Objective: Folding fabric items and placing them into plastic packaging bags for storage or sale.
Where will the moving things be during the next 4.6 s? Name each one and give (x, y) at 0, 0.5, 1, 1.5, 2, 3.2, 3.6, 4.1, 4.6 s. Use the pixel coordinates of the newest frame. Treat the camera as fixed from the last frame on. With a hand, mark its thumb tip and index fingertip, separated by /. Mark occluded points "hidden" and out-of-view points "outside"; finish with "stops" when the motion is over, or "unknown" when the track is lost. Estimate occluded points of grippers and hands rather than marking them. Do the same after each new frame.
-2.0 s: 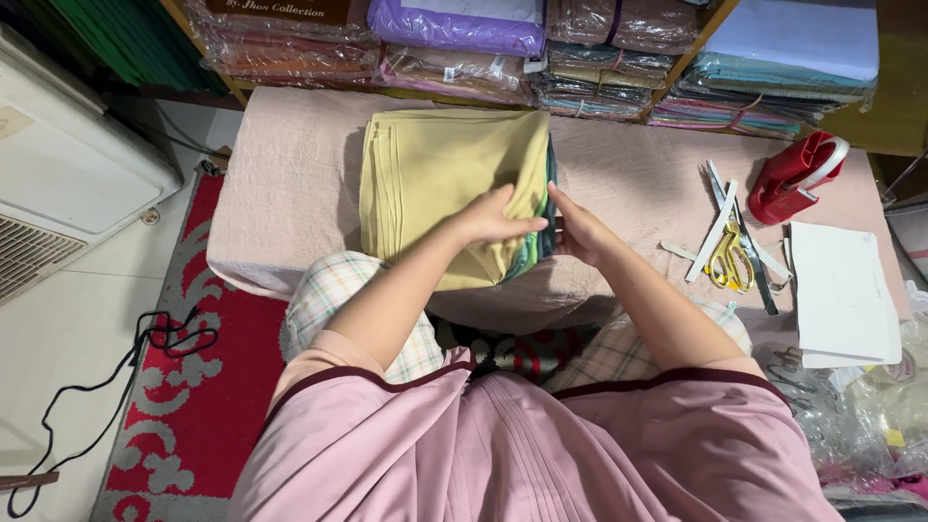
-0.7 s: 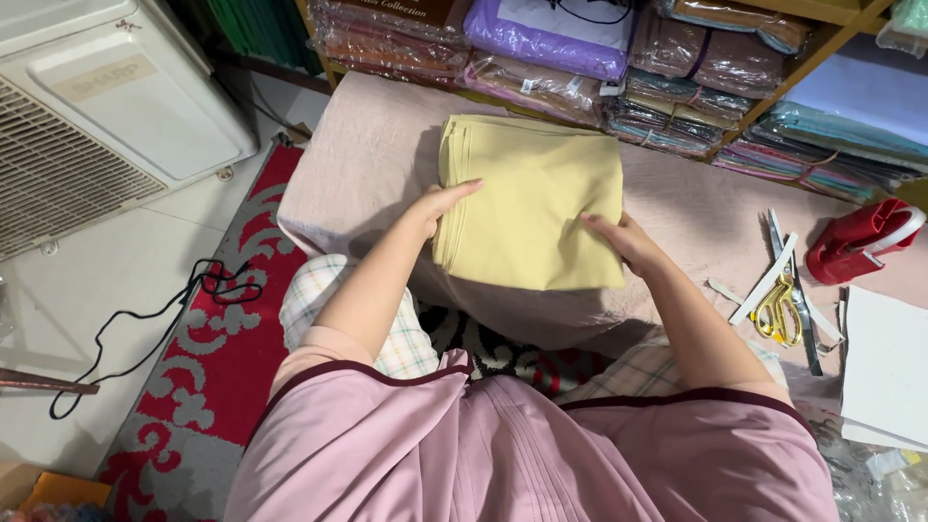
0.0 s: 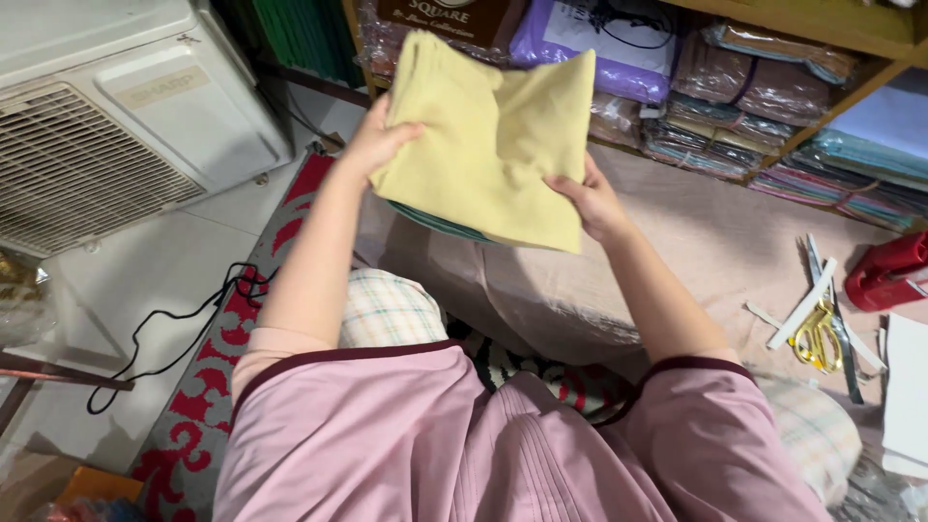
stack of folded yellow and green fabrics: (486, 145) (414, 160) (407, 154) (401, 160) stops
pale yellow cloth: hidden hidden hidden hidden (409, 162) (553, 216) (544, 213) (625, 241) (619, 243)
left hand: (425, 133)/(401, 98) (347, 158)/(317, 148) (340, 159)/(320, 150) (332, 179)/(326, 206) (359, 192)/(321, 182) (529, 222)/(527, 183) (603, 258)/(600, 244) (557, 256)/(558, 213) (483, 280)/(537, 247)
right hand: (548, 181)/(557, 149) (468, 194)/(508, 153) (426, 232)/(406, 195) (419, 207)/(414, 198) (479, 177)/(491, 174) (615, 223)/(634, 203) (601, 211)/(609, 206) (801, 256)/(811, 231) (759, 309)/(791, 284)

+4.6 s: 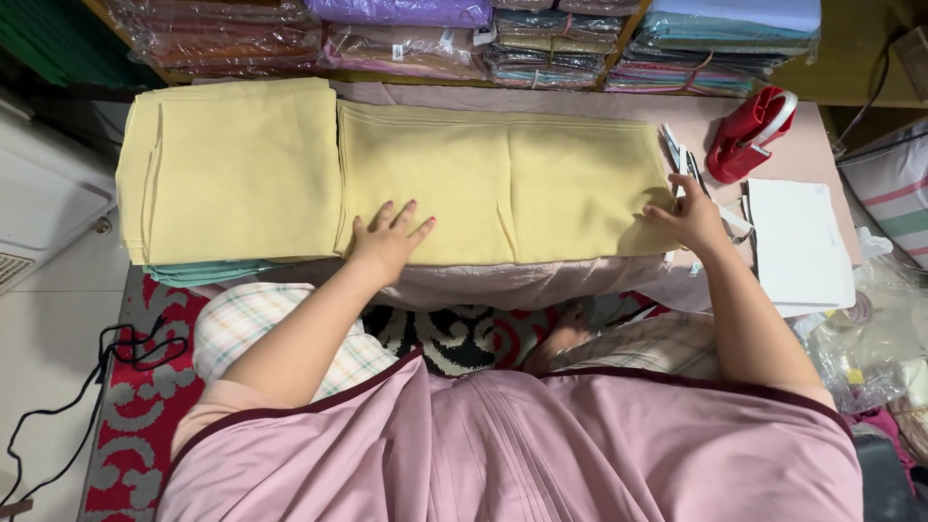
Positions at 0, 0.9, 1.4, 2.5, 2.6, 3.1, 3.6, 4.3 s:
pale yellow cloth: (508, 190) (517, 199) (535, 178) (519, 160) (512, 159) (522, 162) (520, 161) (537, 150)
left hand: (389, 271)/(431, 220) (357, 261)/(398, 248) (353, 146)/(348, 158) (388, 180)/(375, 119) (376, 192)/(382, 132) (372, 197)/(395, 154) (366, 161)/(369, 153) (338, 100)/(343, 103)
right hand: (648, 210)/(668, 179) (685, 247)/(665, 230) (693, 155)/(690, 172) (616, 172)/(661, 131) (600, 181)/(645, 128) (619, 201)/(639, 153) (670, 165)/(663, 156) (743, 115)/(729, 124)

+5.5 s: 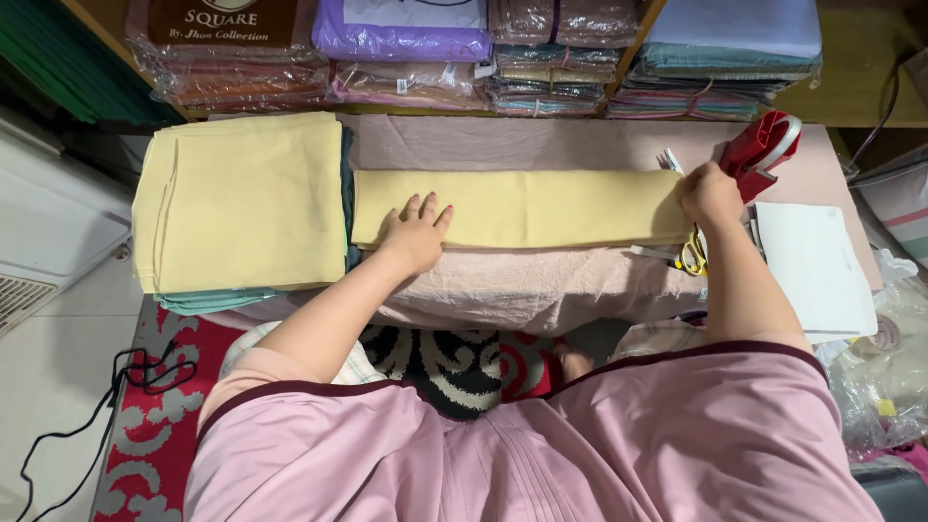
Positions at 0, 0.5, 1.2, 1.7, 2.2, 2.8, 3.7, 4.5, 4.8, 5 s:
pale yellow cloth: (522, 209) (521, 207) (524, 216) (530, 217) (463, 220) (471, 216) (464, 217) (510, 211) stops
left hand: (434, 243)/(448, 210) (386, 236)/(413, 189) (410, 233)/(405, 190) (405, 209)/(395, 185) (434, 168)/(449, 188) (438, 208)/(435, 194) (411, 196)/(403, 174) (470, 245)/(455, 226) (454, 228)/(445, 200) (450, 239)/(472, 191)
right hand: (685, 183)/(691, 183) (669, 196)/(692, 186) (648, 215)/(680, 218) (674, 170)/(669, 176) (458, 200)/(459, 176) (500, 188)/(512, 162) (517, 231)/(532, 221) (554, 139)/(560, 115) (567, 161)/(578, 119) (572, 190)/(571, 155)

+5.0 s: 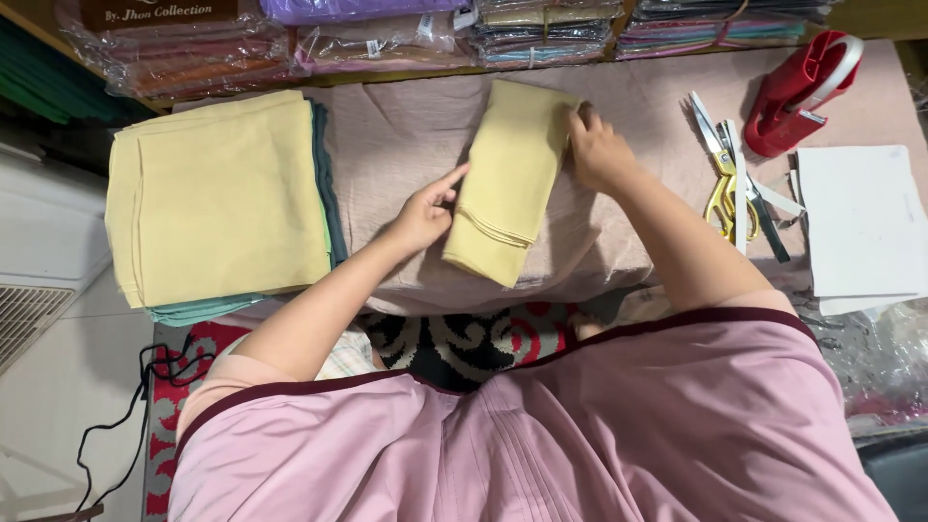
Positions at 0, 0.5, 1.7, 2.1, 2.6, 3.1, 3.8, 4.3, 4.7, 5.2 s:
pale yellow cloth: (510, 180) (525, 174) (526, 176) (530, 180) (523, 173) (522, 164) (535, 152) (530, 156) stops
left hand: (448, 219)/(467, 165) (496, 217)/(512, 202) (495, 228)/(494, 228) (498, 183)/(496, 192) (506, 179)/(490, 179) (491, 199)/(473, 172) (492, 178)/(486, 171) (489, 184)/(484, 179) (489, 182)/(477, 165) (489, 191)/(498, 174)
right hand: (579, 151)/(575, 112) (551, 219)/(588, 132) (556, 246)/(546, 230) (528, 265)/(552, 195) (557, 209)/(561, 196) (538, 220)/(558, 184) (579, 168)/(588, 141) (572, 208)/(581, 155) (566, 191)/(582, 149) (559, 193)/(576, 162)

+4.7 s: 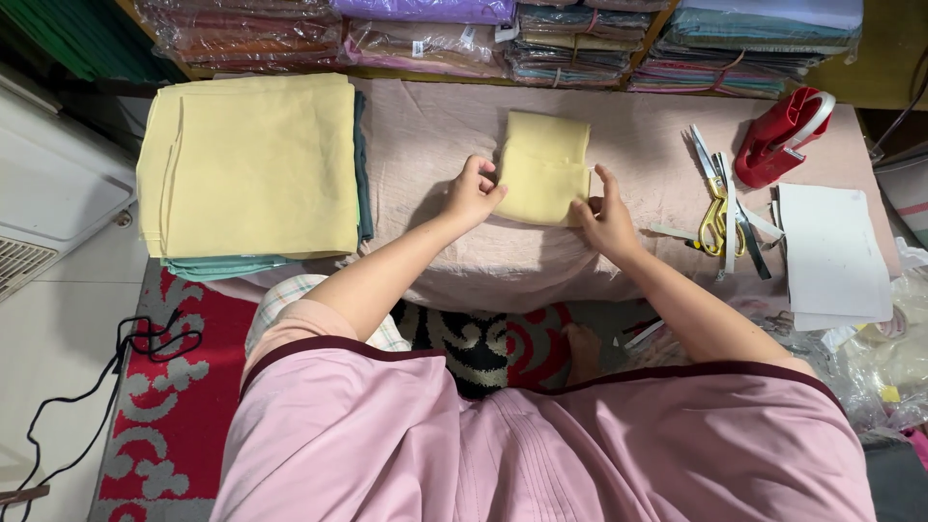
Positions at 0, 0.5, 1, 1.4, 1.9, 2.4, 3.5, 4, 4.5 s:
left hand: (500, 189)/(490, 171) (498, 198)/(510, 182) (497, 219)/(509, 200) (508, 204)/(512, 189) (516, 209)/(511, 199) (507, 205)/(510, 187) (507, 195)/(521, 167) (520, 191)/(524, 172) (524, 163)/(514, 163)
right hand: (575, 206)/(593, 168) (567, 207)/(586, 179) (558, 228)/(558, 205) (570, 218)/(568, 203) (576, 208)/(566, 198) (571, 210)/(571, 194) (565, 196)/(564, 171) (576, 196)/(568, 174) (571, 169)/(568, 162)

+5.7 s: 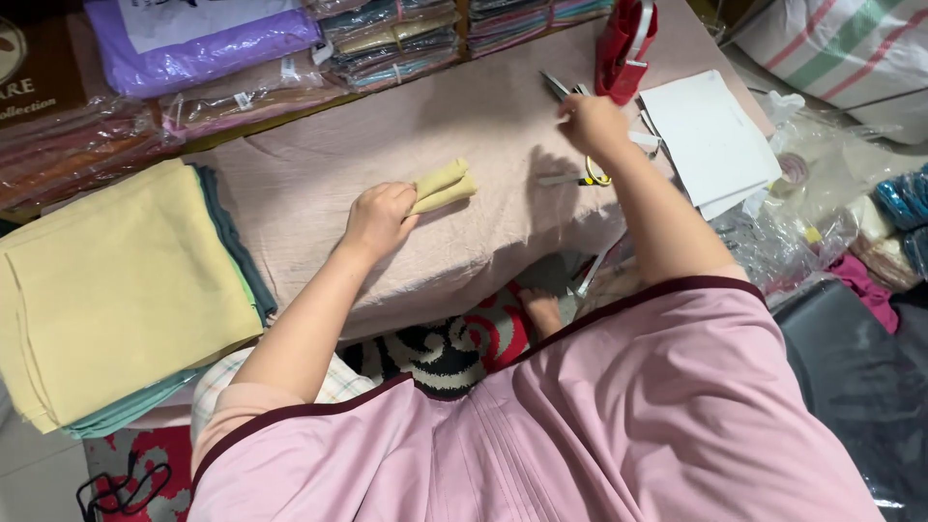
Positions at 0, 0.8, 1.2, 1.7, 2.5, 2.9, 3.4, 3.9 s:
pale yellow cloth: (435, 188) (433, 183) (392, 161) (390, 177) (393, 183) (384, 193) (381, 192) (394, 183)
shiny silver ribbon strip: (587, 116) (595, 114) (471, 160) (367, 213) (347, 181) (340, 191) (346, 180) (347, 168)
left hand: (416, 213)/(413, 201) (413, 206)/(417, 181) (378, 193)/(375, 167) (373, 192)/(378, 182) (381, 220)/(388, 202) (379, 214)/(380, 216) (386, 218)/(380, 211) (388, 198)/(378, 181)
right hand: (563, 130)/(561, 118) (599, 129)/(602, 121) (489, 164)/(492, 155) (396, 209)/(409, 211) (416, 231)/(408, 221) (383, 188)/(380, 185) (378, 176)/(377, 167) (372, 167)/(375, 144)

